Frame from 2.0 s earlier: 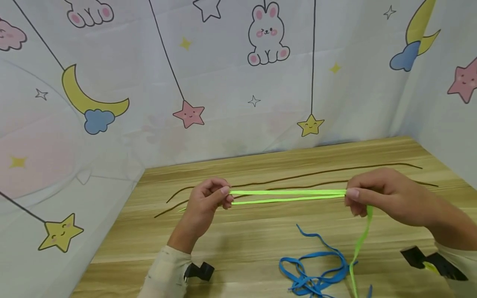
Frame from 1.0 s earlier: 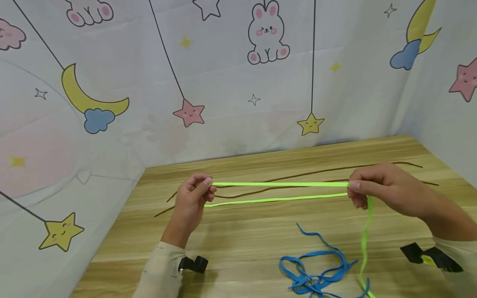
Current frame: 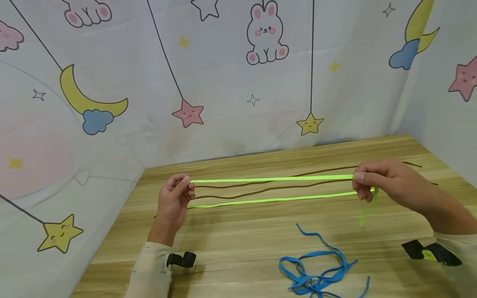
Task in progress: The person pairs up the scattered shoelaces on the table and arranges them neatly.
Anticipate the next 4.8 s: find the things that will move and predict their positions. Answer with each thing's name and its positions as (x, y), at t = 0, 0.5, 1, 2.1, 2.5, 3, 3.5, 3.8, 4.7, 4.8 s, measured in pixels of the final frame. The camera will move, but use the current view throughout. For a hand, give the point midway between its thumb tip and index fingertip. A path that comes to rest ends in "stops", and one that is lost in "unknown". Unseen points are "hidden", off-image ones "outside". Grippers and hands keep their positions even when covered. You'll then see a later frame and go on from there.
neon green shoelace: (298, 178) (293, 177) (289, 178) (288, 183) (287, 187) (283, 195) (282, 201) (281, 204) (281, 208) (281, 208)
left hand: (186, 176) (180, 178) (176, 180) (178, 185) (181, 190) (182, 199) (183, 204) (182, 205) (181, 209) (181, 209)
right hand: (351, 183) (353, 179) (356, 177) (356, 179) (355, 182) (360, 189) (364, 195) (365, 197) stops

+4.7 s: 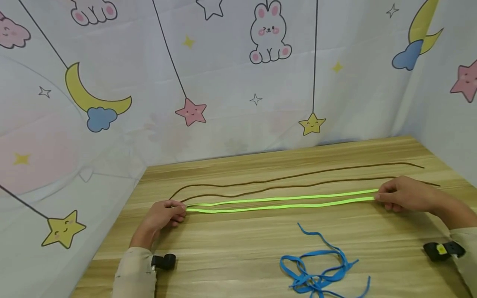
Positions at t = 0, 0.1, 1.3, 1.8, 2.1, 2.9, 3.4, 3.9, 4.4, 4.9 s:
left hand: (183, 207) (183, 207) (181, 205) (179, 204) (177, 202) (181, 197) (193, 195) (213, 198) (229, 204) (237, 209)
right hand: (370, 199) (370, 199) (374, 196) (378, 192) (384, 189) (358, 188) (331, 203) (312, 222) (308, 236) (311, 238)

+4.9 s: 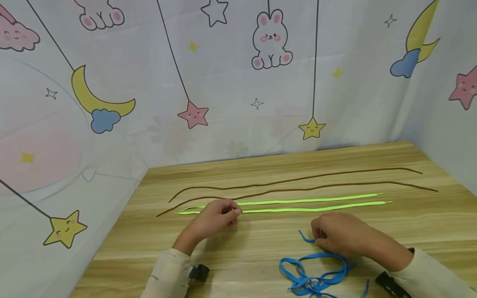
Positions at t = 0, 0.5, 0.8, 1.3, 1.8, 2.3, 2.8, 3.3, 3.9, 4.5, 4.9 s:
left hand: (237, 211) (245, 215) (253, 218) (275, 230) (278, 241) (279, 246) (279, 247) (264, 231) (253, 223) (234, 213) (229, 208)
right hand: (311, 241) (305, 237) (298, 236) (293, 241) (291, 244) (292, 244) (291, 246) (294, 240) (302, 235) (306, 233) (310, 232)

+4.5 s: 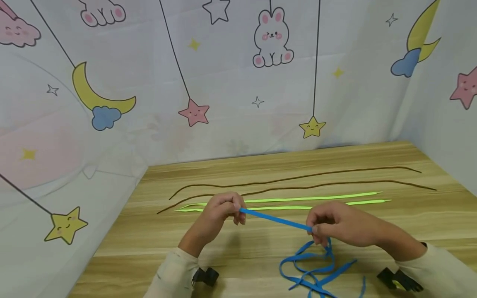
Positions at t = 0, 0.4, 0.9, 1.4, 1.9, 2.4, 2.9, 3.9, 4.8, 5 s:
blue shoelace: (315, 270) (315, 268) (315, 256) (318, 244) (318, 240) (327, 241) (326, 222) (315, 223) (307, 216) (303, 213)
left hand: (235, 210) (230, 205) (229, 204) (225, 201) (220, 203) (213, 206) (207, 208) (186, 207) (182, 208) (181, 207)
right hand: (306, 230) (310, 229) (313, 224) (316, 220) (317, 222) (325, 222) (330, 222) (343, 220) (349, 220) (351, 216)

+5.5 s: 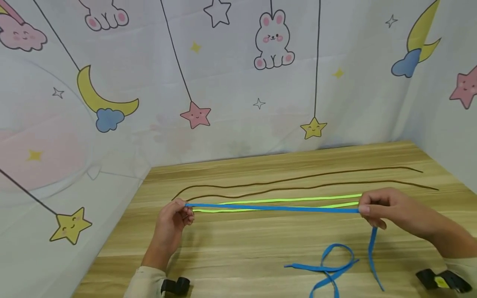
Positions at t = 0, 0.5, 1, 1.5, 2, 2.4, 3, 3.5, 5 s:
blue shoelace: (300, 209) (295, 207) (291, 205) (289, 206) (289, 212) (287, 215) stops
left hand: (183, 205) (180, 205) (180, 204) (181, 204) (180, 205) (182, 210) (182, 215) (174, 210) (204, 212)
right hand: (359, 211) (365, 210) (370, 206) (366, 203) (371, 199) (370, 202) (374, 208) (382, 206) (325, 242)

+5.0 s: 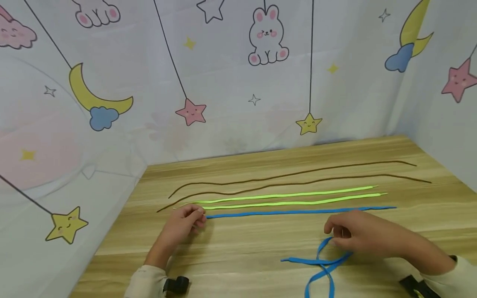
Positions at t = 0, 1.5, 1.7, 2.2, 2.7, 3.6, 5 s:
left hand: (201, 209) (242, 225) (255, 232) (271, 245) (276, 254) (276, 255) (262, 246)
right hand: (320, 236) (302, 251) (298, 247) (287, 246) (285, 251) (286, 256) (289, 252)

